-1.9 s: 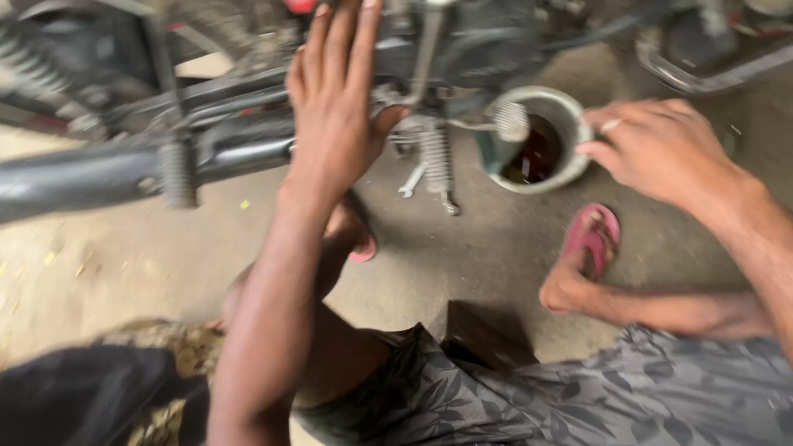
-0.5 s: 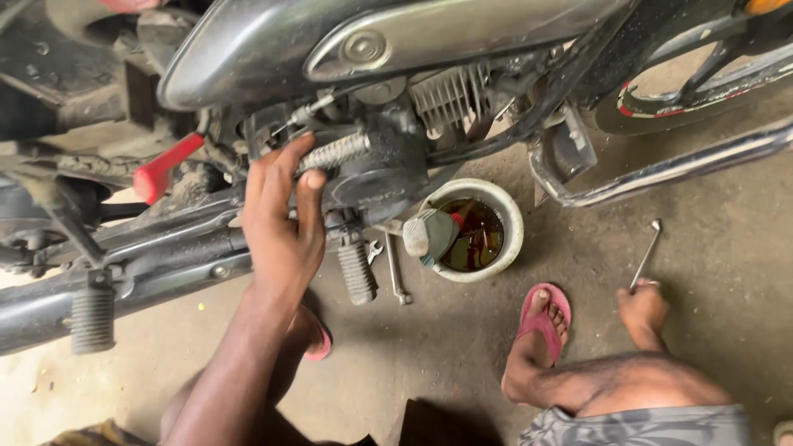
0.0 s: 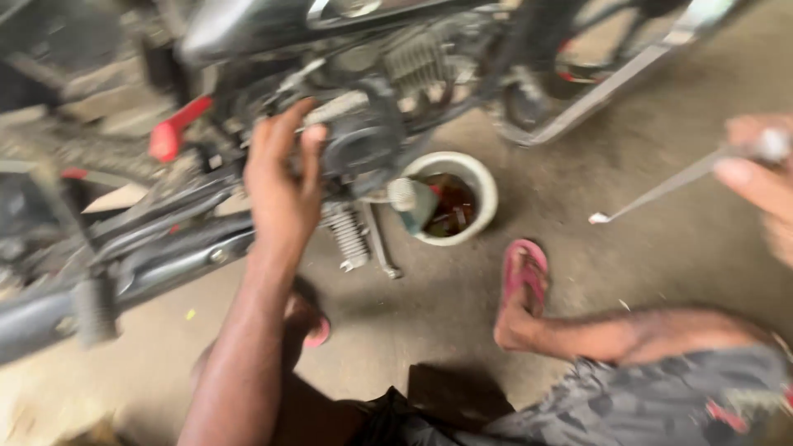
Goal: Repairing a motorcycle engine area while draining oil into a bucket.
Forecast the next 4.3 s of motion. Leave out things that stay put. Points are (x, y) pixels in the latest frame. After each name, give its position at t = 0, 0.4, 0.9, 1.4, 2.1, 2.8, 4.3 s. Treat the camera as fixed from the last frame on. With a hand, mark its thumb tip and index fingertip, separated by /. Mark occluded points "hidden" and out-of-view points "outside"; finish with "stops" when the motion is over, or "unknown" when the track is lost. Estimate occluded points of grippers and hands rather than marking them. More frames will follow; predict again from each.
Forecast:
long silver double-ended ring spanner: (688, 177) (615, 221) (597, 201) (498, 197) (492, 161) (479, 149) (496, 139)
left hand: (321, 127)/(312, 102) (318, 131)/(304, 104) (332, 114)/(307, 88) (373, 101)/(346, 116) (363, 94)/(339, 130) (363, 93)/(341, 126) (363, 89)/(345, 119)
right hand: (711, 177)/(709, 183) (620, 197)/(593, 174) (605, 197)/(593, 193) (500, 212)/(501, 190) (501, 156)/(486, 149) (487, 163)/(478, 157) (504, 159)/(489, 144)

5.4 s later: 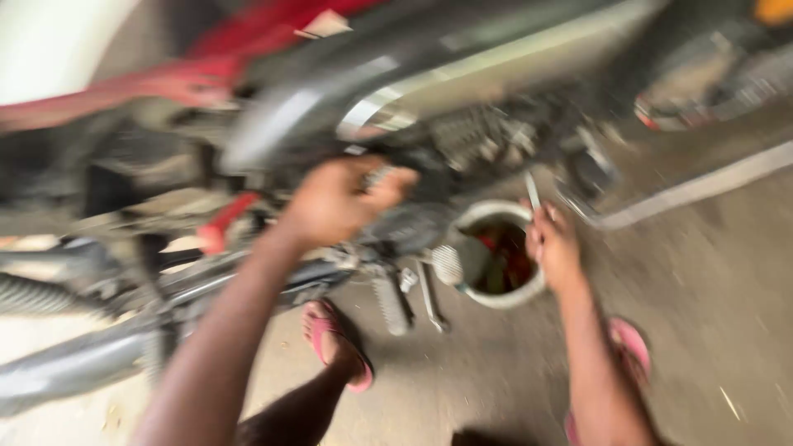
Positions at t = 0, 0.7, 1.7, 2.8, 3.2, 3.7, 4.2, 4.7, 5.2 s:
long silver double-ended ring spanner: (535, 203) (593, 178) hidden (560, 191) (583, 212) (552, 219) (552, 225) (531, 231) (542, 233)
left hand: (404, 186)/(406, 181) (468, 175)/(460, 161) (489, 159)/(482, 140) (489, 160)/(487, 157) (466, 179)/(476, 158) (449, 186)/(438, 182) (450, 190)/(434, 197) (442, 188)/(414, 209) (437, 196)/(416, 213)
right hand: (539, 209)/(524, 207) (570, 184)/(558, 180) (559, 151)/(553, 146) (582, 147)/(572, 143) (585, 167)/(568, 178) (544, 175)/(547, 180) (550, 182)/(541, 179) (540, 187)/(538, 182) (536, 192)/(531, 192)

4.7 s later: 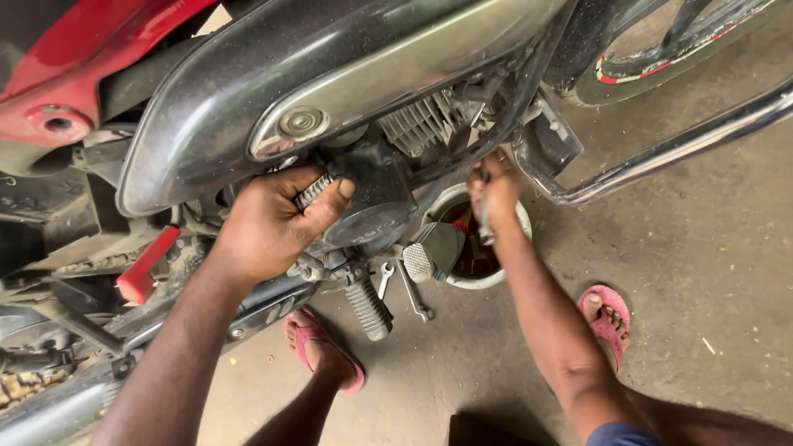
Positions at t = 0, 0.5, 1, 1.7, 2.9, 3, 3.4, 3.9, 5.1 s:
long silver double-ended ring spanner: (483, 202) (496, 202) (465, 206) (451, 210) (458, 186) (451, 183) (506, 174) (494, 179) (497, 173)
right hand: (485, 154)/(483, 149) (483, 159)/(478, 159) (471, 181)/(466, 172) (450, 205)/(451, 193) (447, 190)/(453, 167) (450, 184)/(453, 161) (507, 180)/(503, 174) (498, 195)/(496, 179) (492, 188)/(485, 175)

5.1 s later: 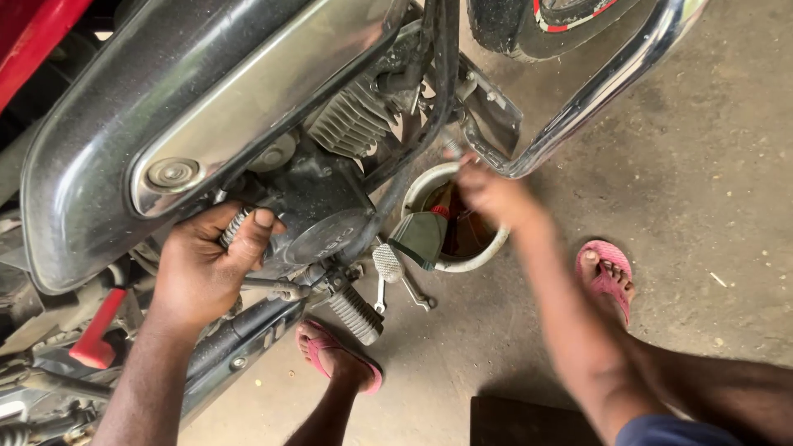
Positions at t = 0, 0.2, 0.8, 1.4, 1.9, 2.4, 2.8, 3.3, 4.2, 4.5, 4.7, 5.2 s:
long silver double-ended ring spanner: (458, 157) (417, 174) (435, 177) (474, 148) (461, 153) (443, 172) (484, 136) (481, 125) (478, 152) (481, 133) (488, 124) (420, 178)
right hand: (456, 174)/(448, 162) (409, 182)/(411, 161) (433, 183)/(422, 177) (484, 157)/(468, 152) (464, 176)/(454, 174) (454, 183)/(444, 182) (489, 143)/(481, 138) (493, 139)/(489, 134) (489, 153)/(475, 148) (493, 138)/(485, 134) (496, 126)/(493, 128) (415, 192)/(409, 187)

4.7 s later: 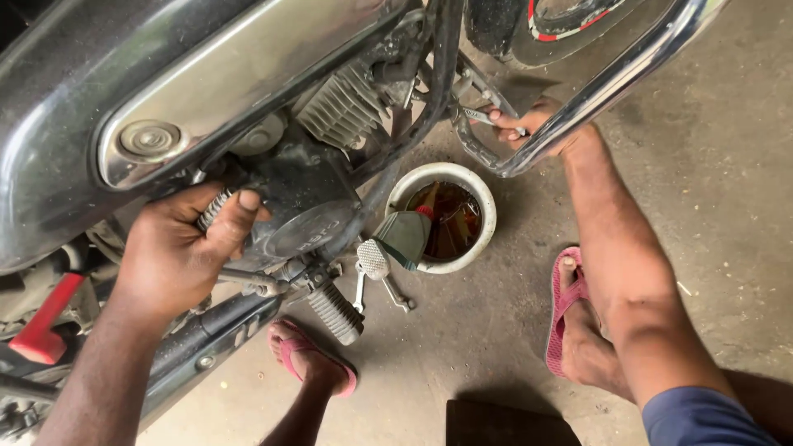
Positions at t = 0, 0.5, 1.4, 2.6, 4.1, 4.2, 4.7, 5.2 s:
long silver double-ended ring spanner: (481, 118) (411, 175) (419, 167) (432, 163) (403, 158) (407, 160) (412, 166) (459, 146)
left hand: (256, 205)/(260, 222) (252, 203)/(256, 219) (251, 205)/(257, 221) (246, 207)/(254, 220) (245, 204)/(251, 217) (246, 200)/(251, 217) (243, 199)/(250, 218) (240, 196)/(248, 213)
right hand: (489, 120)/(485, 123) (403, 185)/(397, 179) (425, 177)/(423, 175) (436, 173)/(425, 171) (399, 174)/(385, 175) (398, 175)/(385, 179) (407, 184)/(399, 181) (461, 185)/(451, 153)

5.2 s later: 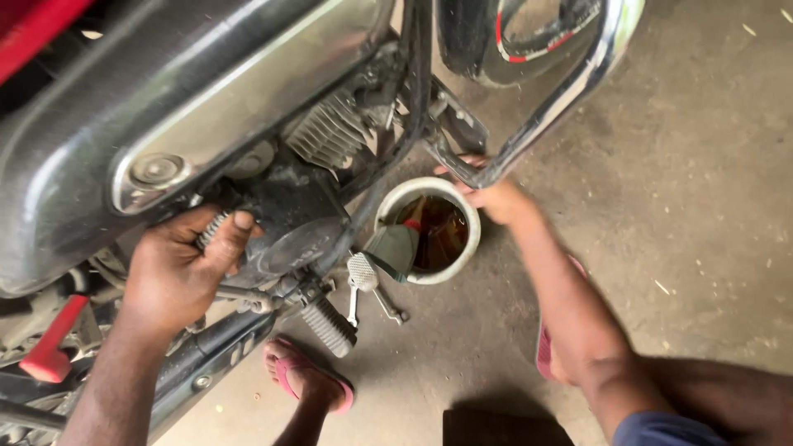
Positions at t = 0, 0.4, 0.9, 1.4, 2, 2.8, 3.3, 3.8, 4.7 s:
long silver double-ended ring spanner: (446, 165) (453, 143) (409, 175) (397, 181) (451, 194) (532, 206) stops
left hand: (244, 218)/(251, 234) (253, 222)/(256, 238) (252, 222)/(260, 236) (254, 220)/(257, 236) (252, 216)/(256, 230) (253, 237)/(260, 245) (260, 241)/(265, 253) (258, 228)/(257, 233) (460, 272)/(456, 244)
right hand: (453, 199)/(442, 170) (467, 159)/(458, 150) (410, 202)/(402, 194) (389, 195)/(380, 201) (439, 220)/(436, 208) (400, 137)/(396, 136) (399, 133)/(402, 126) (482, 185)/(487, 172) outside

